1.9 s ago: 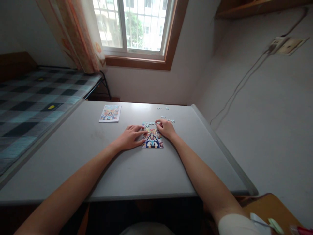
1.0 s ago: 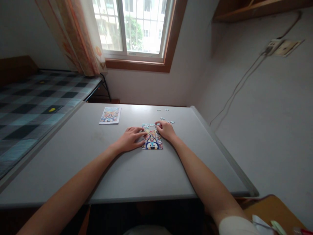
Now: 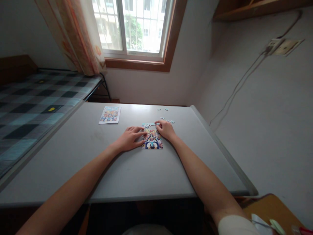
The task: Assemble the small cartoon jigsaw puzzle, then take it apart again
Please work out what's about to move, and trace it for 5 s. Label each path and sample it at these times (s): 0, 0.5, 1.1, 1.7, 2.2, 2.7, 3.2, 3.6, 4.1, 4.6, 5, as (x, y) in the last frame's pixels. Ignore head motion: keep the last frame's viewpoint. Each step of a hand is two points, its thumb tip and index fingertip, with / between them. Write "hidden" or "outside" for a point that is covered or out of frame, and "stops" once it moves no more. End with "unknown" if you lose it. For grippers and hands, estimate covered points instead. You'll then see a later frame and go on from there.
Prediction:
small light-blue jigsaw piece: (163, 118) (163, 118) (163, 118) (163, 118) (163, 118) (163, 118) (163, 118) (162, 119) (163, 121) (155, 123) (153, 123)
right hand: (157, 126)/(155, 124) (157, 126)/(155, 124) (157, 126)/(154, 124) (157, 126)/(154, 124) (157, 126)/(154, 124) (160, 123)/(156, 120) (164, 122)/(163, 116) (162, 122)/(161, 121) (162, 122)/(162, 122) (155, 122)/(155, 123) (153, 124)/(152, 123)

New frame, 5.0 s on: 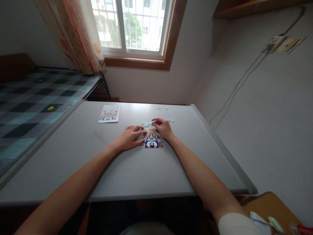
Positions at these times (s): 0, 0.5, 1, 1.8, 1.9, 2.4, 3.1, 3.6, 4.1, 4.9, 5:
right hand: (153, 123)/(151, 122) (153, 123)/(151, 123) (154, 124)/(152, 124) (152, 124)/(149, 124) (151, 124)/(150, 124) (153, 125)/(149, 125) (154, 124)/(150, 124) (152, 126)/(148, 127) (160, 123)/(158, 125) stops

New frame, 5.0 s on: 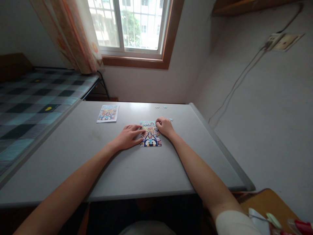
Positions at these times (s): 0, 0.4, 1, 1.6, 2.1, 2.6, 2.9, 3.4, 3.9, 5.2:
small light-blue jigsaw piece: (172, 119) (172, 119) (170, 120) (153, 122) stops
right hand: (157, 123)/(155, 125) (172, 115)/(169, 114) (171, 120)/(172, 119) (153, 122)/(151, 122) (154, 123)/(152, 123) (154, 124)/(152, 124) (154, 124)/(152, 125) (152, 124)/(151, 124) (157, 121)/(154, 121) (158, 123)/(157, 123)

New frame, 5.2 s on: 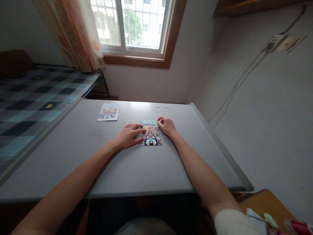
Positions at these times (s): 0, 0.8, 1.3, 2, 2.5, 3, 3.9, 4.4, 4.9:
small light-blue jigsaw piece: (158, 107) (158, 107) (158, 107) (158, 107) (158, 107) (158, 107) (158, 107) (158, 108) (147, 118)
right hand: (159, 122)/(157, 122) (158, 122)/(157, 122) (158, 122)/(156, 122) (167, 118)/(168, 118) (167, 119)/(168, 119) (166, 119)/(166, 117) (160, 107)/(161, 105) (158, 109)/(159, 108) (148, 118)/(147, 118)

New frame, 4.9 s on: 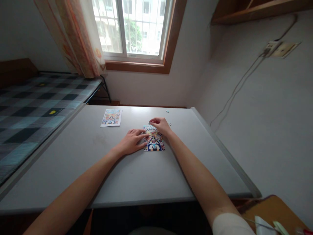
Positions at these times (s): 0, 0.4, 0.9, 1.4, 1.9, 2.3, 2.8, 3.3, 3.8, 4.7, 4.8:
right hand: (150, 124)/(149, 123) (149, 129)/(147, 129) (149, 129)/(147, 130) (149, 130)/(146, 130) (151, 127)/(148, 128) (175, 122)/(173, 120) (169, 124)/(170, 123) (174, 122)/(172, 122) (169, 114)/(170, 113) (166, 112)/(167, 111) (163, 113)/(164, 112)

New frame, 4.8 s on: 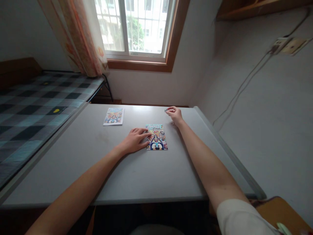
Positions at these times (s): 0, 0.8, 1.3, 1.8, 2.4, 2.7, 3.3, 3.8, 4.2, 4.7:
small light-blue jigsaw piece: (166, 111) (155, 126) stops
small light-blue jigsaw piece: (173, 123) (173, 123) (173, 123) (173, 123) (172, 123) (172, 123) (166, 122) (170, 124) (158, 126) (158, 127)
right hand: (166, 112)/(166, 110) (155, 128)/(154, 127) (155, 129)/(153, 128) (155, 129)/(153, 129) (167, 121)/(165, 120) (172, 122)/(173, 122) (167, 123)/(166, 122) (170, 125)/(171, 124) (159, 127)/(158, 127) (159, 129)/(157, 129)

